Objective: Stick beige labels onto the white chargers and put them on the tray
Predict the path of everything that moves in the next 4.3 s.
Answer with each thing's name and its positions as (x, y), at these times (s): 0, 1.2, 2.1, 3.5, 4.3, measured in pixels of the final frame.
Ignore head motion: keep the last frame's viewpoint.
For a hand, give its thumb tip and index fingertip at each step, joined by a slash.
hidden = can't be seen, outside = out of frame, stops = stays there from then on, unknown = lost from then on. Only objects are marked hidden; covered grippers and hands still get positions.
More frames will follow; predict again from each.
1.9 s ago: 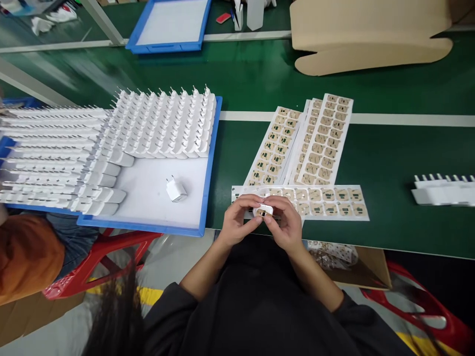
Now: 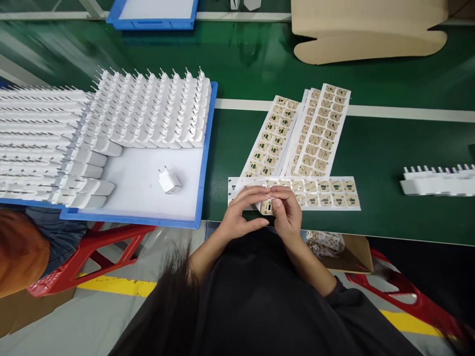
white charger: (266, 206) (263, 215) (261, 215) (273, 204) (320, 240)
beige label: (266, 207) (264, 221) (264, 220) hidden hidden
left hand: (270, 221)/(272, 197) (267, 217)/(265, 220) (264, 218)/(261, 214) (277, 208)/(278, 191) (311, 243)/(322, 212)
right hand: (274, 200)/(268, 197) (267, 214)/(264, 206) (274, 211)/(267, 207) (373, 248)/(369, 253) (328, 257)/(331, 235)

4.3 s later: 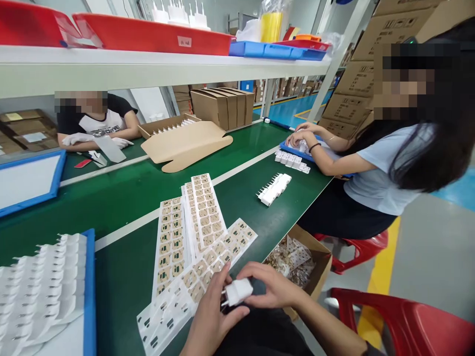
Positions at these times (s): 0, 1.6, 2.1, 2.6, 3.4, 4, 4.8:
right hand: (249, 303)/(240, 279) (191, 231)/(188, 230) (187, 277)/(178, 276) (187, 276)/(175, 278) (184, 274)/(179, 278) (185, 272)/(180, 276) (184, 272)/(183, 277)

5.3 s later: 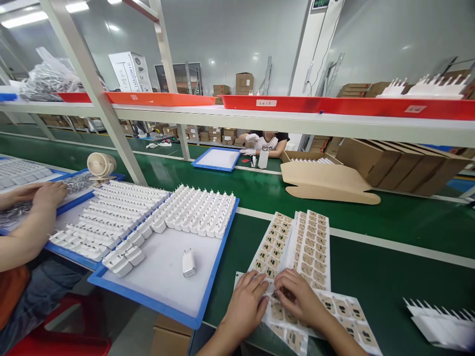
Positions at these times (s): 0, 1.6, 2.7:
left hand: (266, 299)/(274, 283) (262, 293)/(267, 283) (255, 286)/(263, 281)
right hand: (279, 289)/(277, 294) (293, 262)/(292, 259) (296, 262)/(297, 260)

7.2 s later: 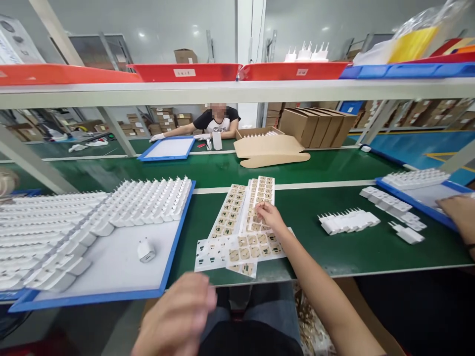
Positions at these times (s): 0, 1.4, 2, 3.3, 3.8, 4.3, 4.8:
white charger: (146, 251) (144, 251) (187, 272) (195, 278) (193, 278) (191, 276) (194, 271)
beige label: (258, 208) (241, 224) (194, 270) (201, 277) (199, 277) (198, 274) (198, 270)
left hand: (207, 304)/(213, 288) (152, 253)/(149, 241) (203, 279)/(197, 254) (208, 286)/(203, 258) (207, 283)/(203, 258) (205, 281)/(202, 258) (206, 275)/(200, 254)
right hand: (254, 208)/(256, 208) (239, 217)/(243, 217) (202, 258)/(201, 255) (205, 266)/(205, 265) (204, 267)/(203, 264) (202, 266)/(197, 266) (197, 278)/(201, 260)

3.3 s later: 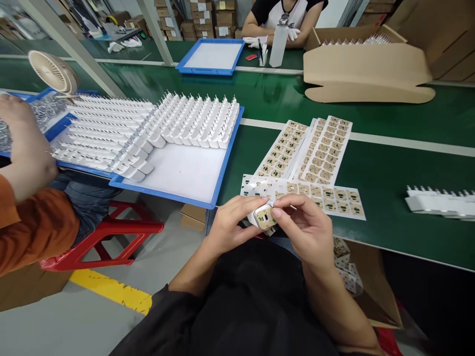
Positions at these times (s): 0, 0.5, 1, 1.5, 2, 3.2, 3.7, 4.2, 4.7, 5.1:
white charger: (260, 217) (259, 216) (256, 213) (259, 208) (271, 216) (274, 219) (269, 200) (288, 206) (348, 245) (403, 210)
beige label: (265, 217) (263, 216) (261, 213) (260, 208) (269, 219) (273, 220) (288, 268) hidden hidden hidden
left hand: (267, 224)/(271, 200) (266, 222)/(270, 199) (263, 219)/(267, 198) (264, 214)/(264, 194) (273, 215)/(274, 203) (272, 218)/(279, 203) (272, 210)/(264, 191) (289, 212)/(283, 197) (321, 237)/(337, 233) (298, 205)/(299, 192)
right hand: (273, 209)/(274, 207) (271, 209)/(271, 206) (268, 207)/(265, 206) (260, 216)/(264, 200) (273, 210)/(276, 209) (281, 211)/(278, 208) (295, 260)/(291, 263) unknown

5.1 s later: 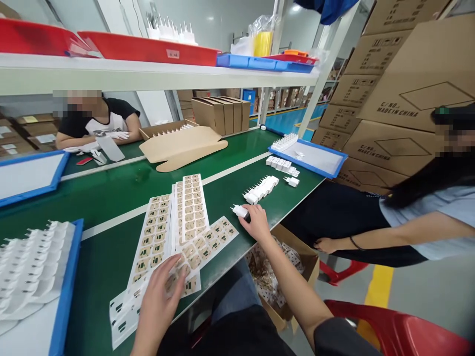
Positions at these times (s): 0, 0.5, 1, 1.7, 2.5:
white charger: (240, 212) (245, 204) (247, 200) (239, 196) (239, 196)
partly used sheet of beige labels: (182, 264) (182, 264) (182, 264) (177, 259) (133, 218)
right hand: (241, 216)/(241, 208) (246, 209)/(246, 199) (246, 206)/(246, 196) (233, 235)/(226, 226) (199, 226)/(213, 217)

